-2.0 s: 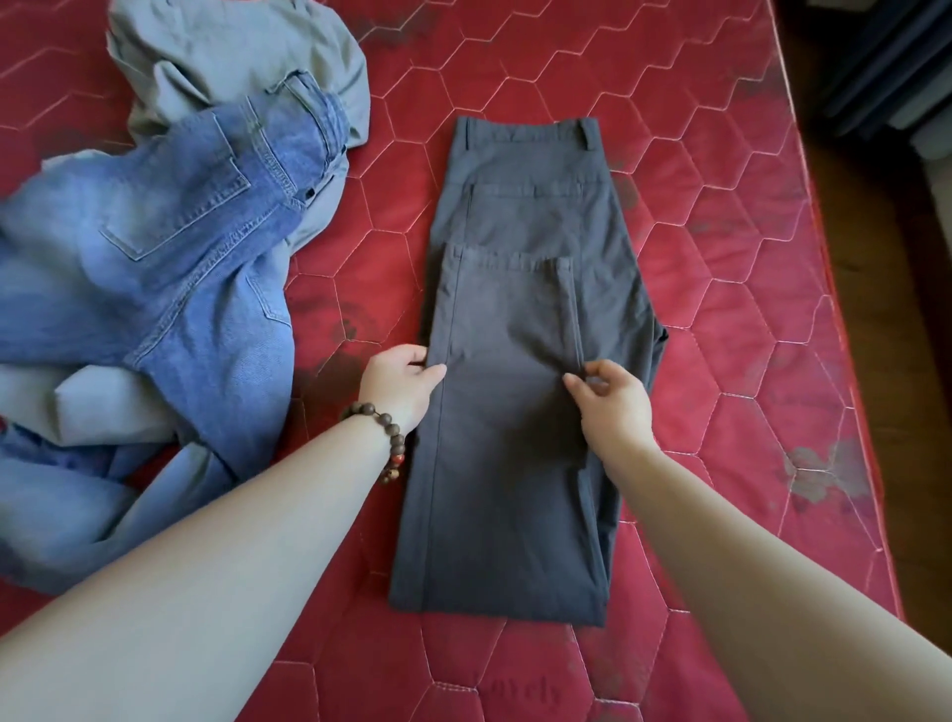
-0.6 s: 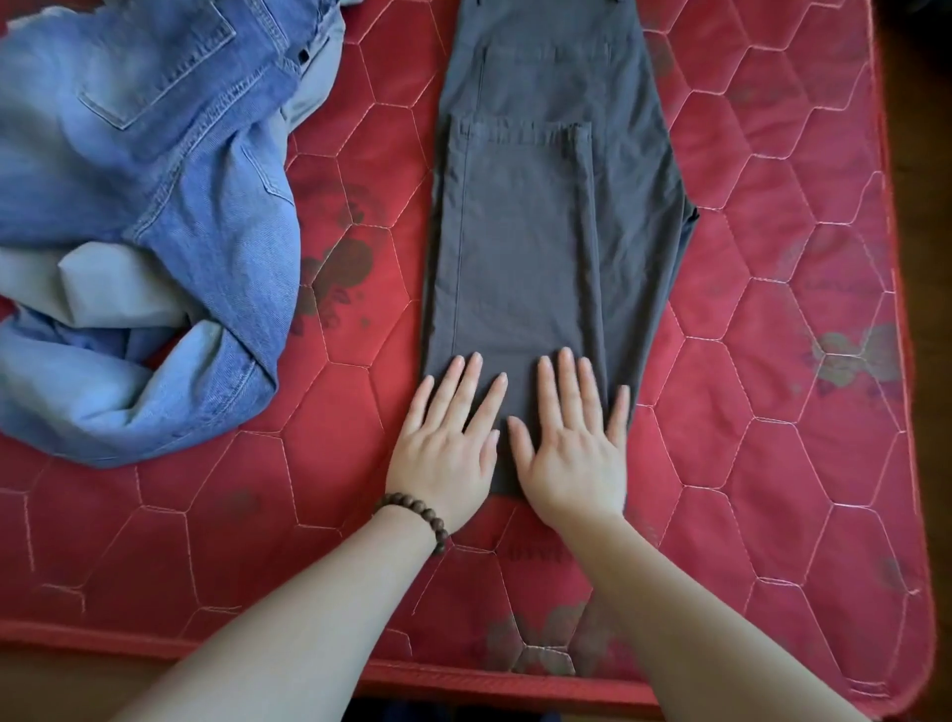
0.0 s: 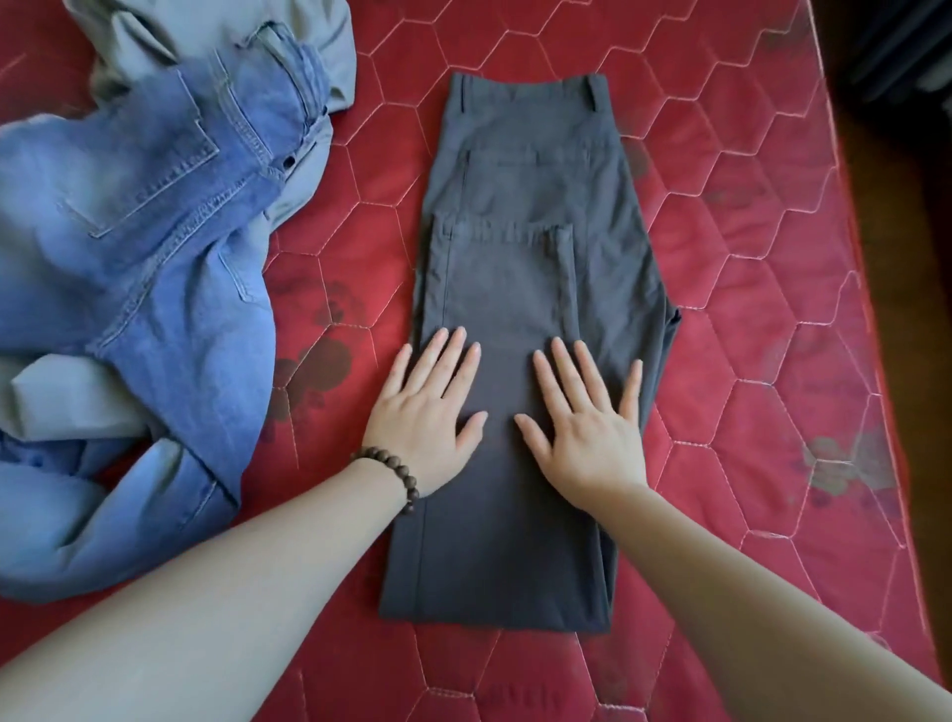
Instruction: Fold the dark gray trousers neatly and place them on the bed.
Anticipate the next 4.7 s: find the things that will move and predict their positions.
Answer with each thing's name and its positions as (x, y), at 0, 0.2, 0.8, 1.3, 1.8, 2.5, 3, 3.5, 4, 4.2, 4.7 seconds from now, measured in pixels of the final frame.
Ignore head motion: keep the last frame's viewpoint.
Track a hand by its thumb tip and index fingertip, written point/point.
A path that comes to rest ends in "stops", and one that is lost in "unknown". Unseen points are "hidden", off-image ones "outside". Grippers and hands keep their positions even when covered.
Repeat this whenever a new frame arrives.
dark gray trousers: (524, 350) (524, 350) (524, 350) (524, 350) (524, 350) (537, 276) (524, 343) (533, 294) (531, 304) (529, 296) (536, 282)
left hand: (477, 411)/(468, 347) (489, 357)/(481, 296) (475, 286)/(476, 234) (386, 339)/(452, 312) (399, 354)/(462, 342) (450, 254)/(458, 279) (404, 391)/(483, 315) (460, 269)/(460, 284) (446, 296)/(451, 294) (436, 289)/(440, 294) (497, 337)/(492, 294)
right hand: (523, 413)/(543, 354) (515, 363)/(528, 312) (551, 277)/(566, 229) (695, 376)/(669, 312) (646, 371)/(568, 347) (614, 273)/(603, 300) (666, 406)/(589, 336) (598, 265)/(592, 299) (608, 316)/(604, 324) (616, 296)/(631, 317) (516, 341)/(517, 296)

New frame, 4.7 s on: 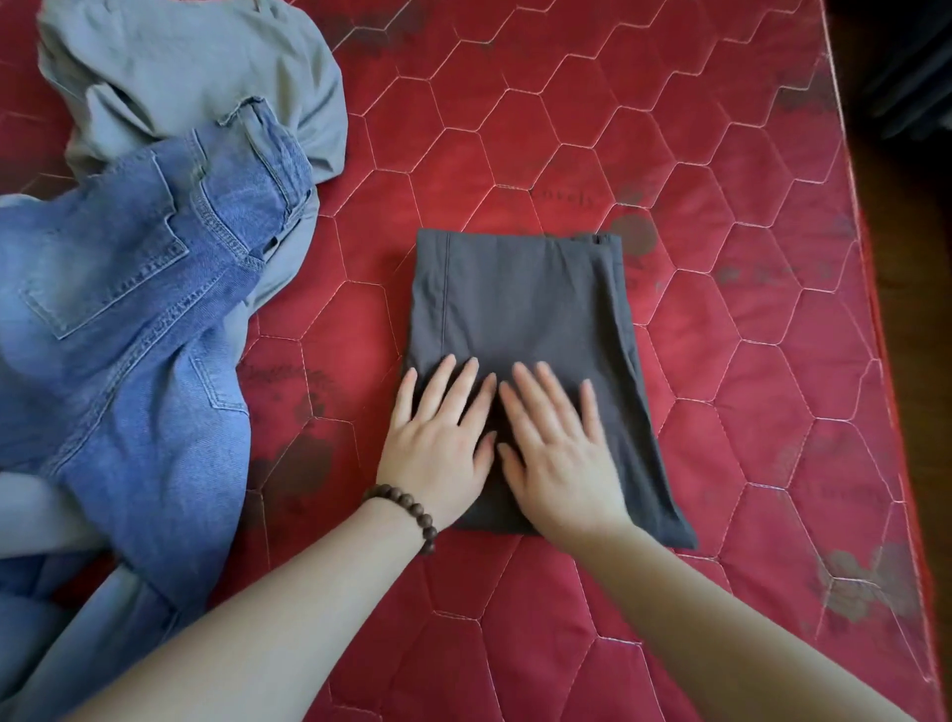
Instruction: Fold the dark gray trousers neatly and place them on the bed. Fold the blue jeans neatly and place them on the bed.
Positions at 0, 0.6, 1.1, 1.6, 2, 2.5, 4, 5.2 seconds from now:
dark gray trousers: (533, 380) (533, 380) (533, 380) (533, 380) (533, 380) (521, 382) (779, 357) (739, 352)
left hand: (488, 433)/(485, 382) (486, 431)/(485, 380) (488, 432)/(489, 370) (487, 432)/(490, 368) (487, 432)/(491, 365) (460, 406)/(458, 359) (726, 431)/(713, 349) (89, 455)/(9, 341)
right hand: (508, 441)/(511, 388) (476, 353)/(456, 309) (439, 308)/(412, 274) (515, 367)/(502, 320) (525, 470)/(518, 415) (588, 412)/(632, 339) (791, 415)/(816, 373) (84, 412)/(204, 334)

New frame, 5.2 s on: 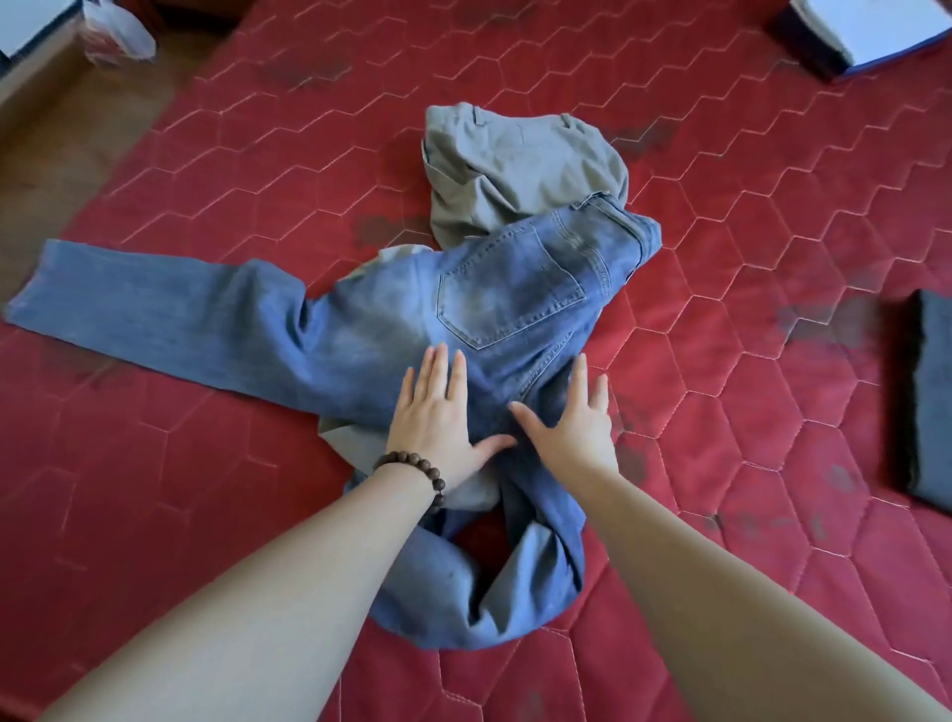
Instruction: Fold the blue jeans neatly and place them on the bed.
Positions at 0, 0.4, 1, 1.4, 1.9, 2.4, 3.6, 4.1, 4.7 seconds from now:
blue jeans: (409, 342) (437, 357) (413, 380) (416, 387) (445, 400) (455, 260) hidden hidden hidden
left hand: (515, 434)/(453, 346) (508, 426)/(484, 388) (536, 404)/(513, 339) (539, 401)/(514, 340) (576, 218)/outside unknown
right hand: (509, 402)/(577, 355) (531, 432)/(533, 440) (574, 401)/(607, 373) (612, 342)/(638, 351) (522, 180)/(556, 152) unknown

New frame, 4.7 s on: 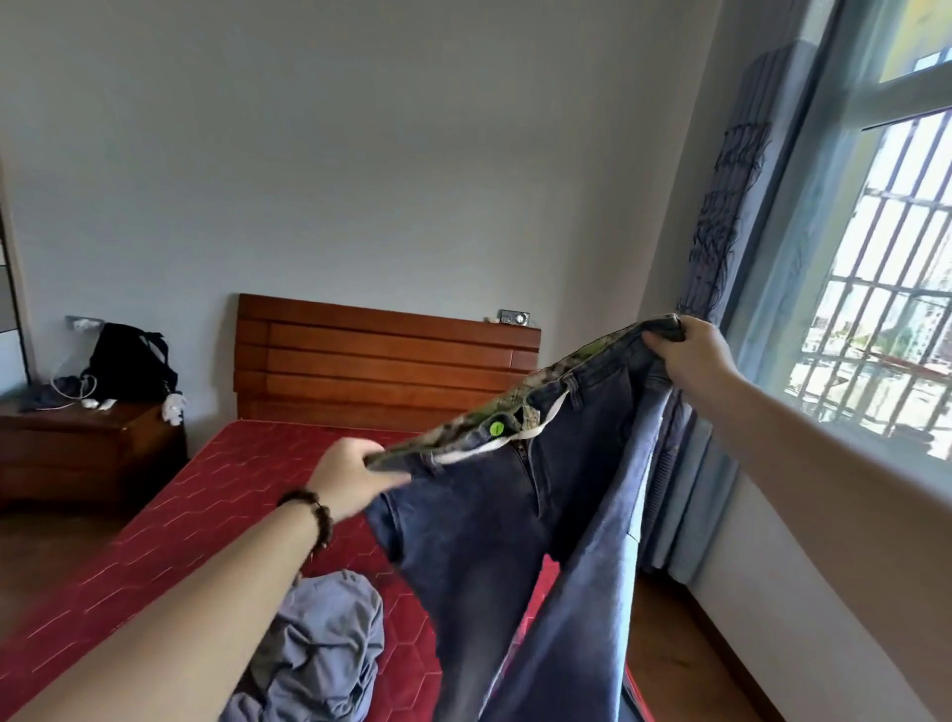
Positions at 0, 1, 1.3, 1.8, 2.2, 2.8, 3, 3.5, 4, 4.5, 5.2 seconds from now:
blue jeans: (535, 536) (518, 541) (513, 535) (519, 504) (512, 509) (540, 526) (533, 517) (541, 521) (532, 567) outside outside
left hand: (409, 476)/(390, 480) (425, 368)/(422, 388) (532, 359)/(532, 376) (494, 334)/(505, 329) (494, 358)/(482, 352) (529, 316)/(518, 302) (514, 297)/(500, 282) (521, 305)/(505, 292) (472, 430)/(489, 404) (562, 608)/(590, 606) (502, 589)/(496, 595)
right hand: (639, 335)/(640, 332) (640, 391)/(644, 404) (554, 356)/(525, 381) (595, 359)/(572, 360) (572, 354)/(574, 331) (597, 479)/(599, 463) (593, 523)/(598, 510) (616, 399)/(609, 384) (616, 347)/(608, 335) (866, 518)/(828, 482) (614, 574)/(616, 566)

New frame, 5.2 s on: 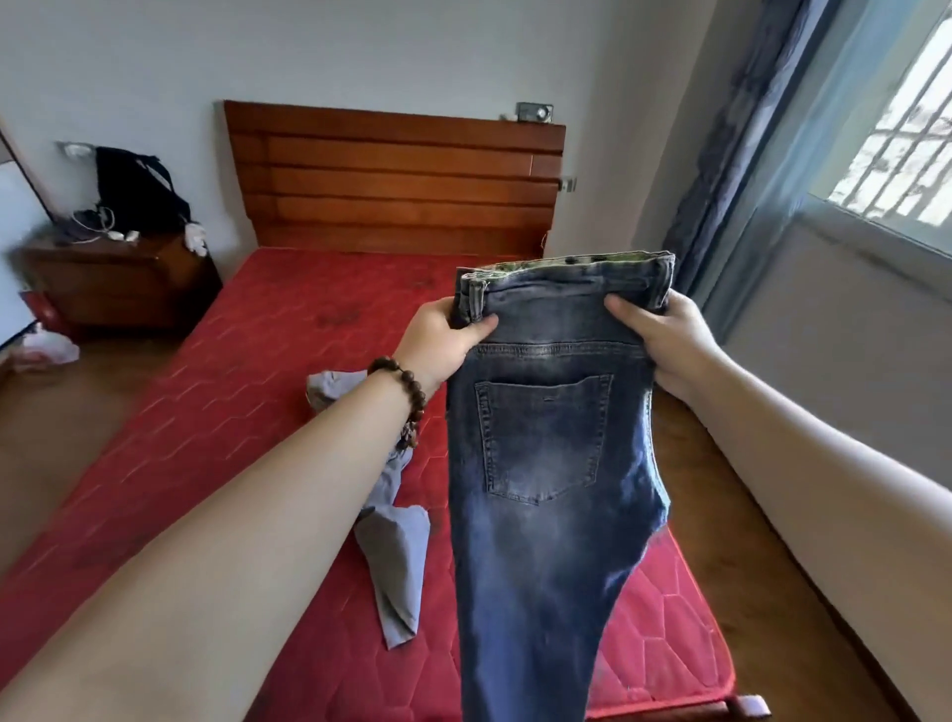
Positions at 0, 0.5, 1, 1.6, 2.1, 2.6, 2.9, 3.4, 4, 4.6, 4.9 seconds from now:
blue jeans: (550, 499) (512, 449) (494, 444) (490, 483) (479, 451) (487, 541) (487, 541) (487, 541) (484, 525) stops
left hand: (497, 316)/(492, 322) (474, 353)/(472, 353) (457, 370)/(454, 370) (455, 431)/(438, 444) (443, 391)/(429, 398) (468, 450)/(465, 433) (468, 481)/(464, 465) (476, 581)/(468, 562) (472, 641)/(472, 627) (473, 645)/(469, 618) (468, 637)/(460, 646)
right hand: (603, 302)/(605, 295) (542, 348)/(543, 340) (506, 364)/(509, 358) (500, 429)/(516, 434) (490, 387)/(503, 386) (473, 445)/(473, 430) (474, 478)/(474, 460) (484, 574)/(483, 550) (484, 626)/(489, 622) (567, 570)/(569, 571) (520, 613)/(514, 599)

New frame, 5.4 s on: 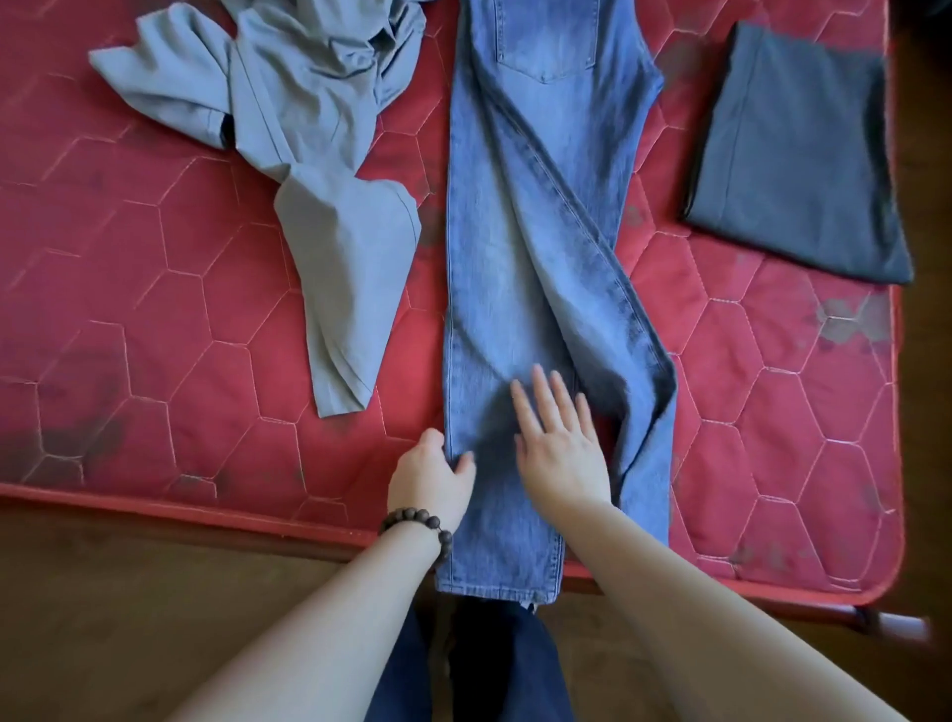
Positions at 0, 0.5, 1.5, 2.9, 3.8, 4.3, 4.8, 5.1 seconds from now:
blue jeans: (543, 260) (540, 271) (540, 271) (524, 292) (521, 262) stops
left hand: (459, 449)/(444, 464) (448, 468)/(433, 459) (467, 558)/(472, 487) (477, 512)/(449, 496) (500, 393)/(494, 345) (512, 380)/(512, 335) (527, 216)/(529, 170) (537, 127)/(544, 81)
right hand: (524, 433)/(523, 379) (511, 495)/(512, 457) (516, 485)/(523, 448) (546, 516)/(558, 539) (532, 383)/(540, 339) (527, 382)/(529, 338) (538, 214)/(543, 174) (546, 130)/(554, 90)

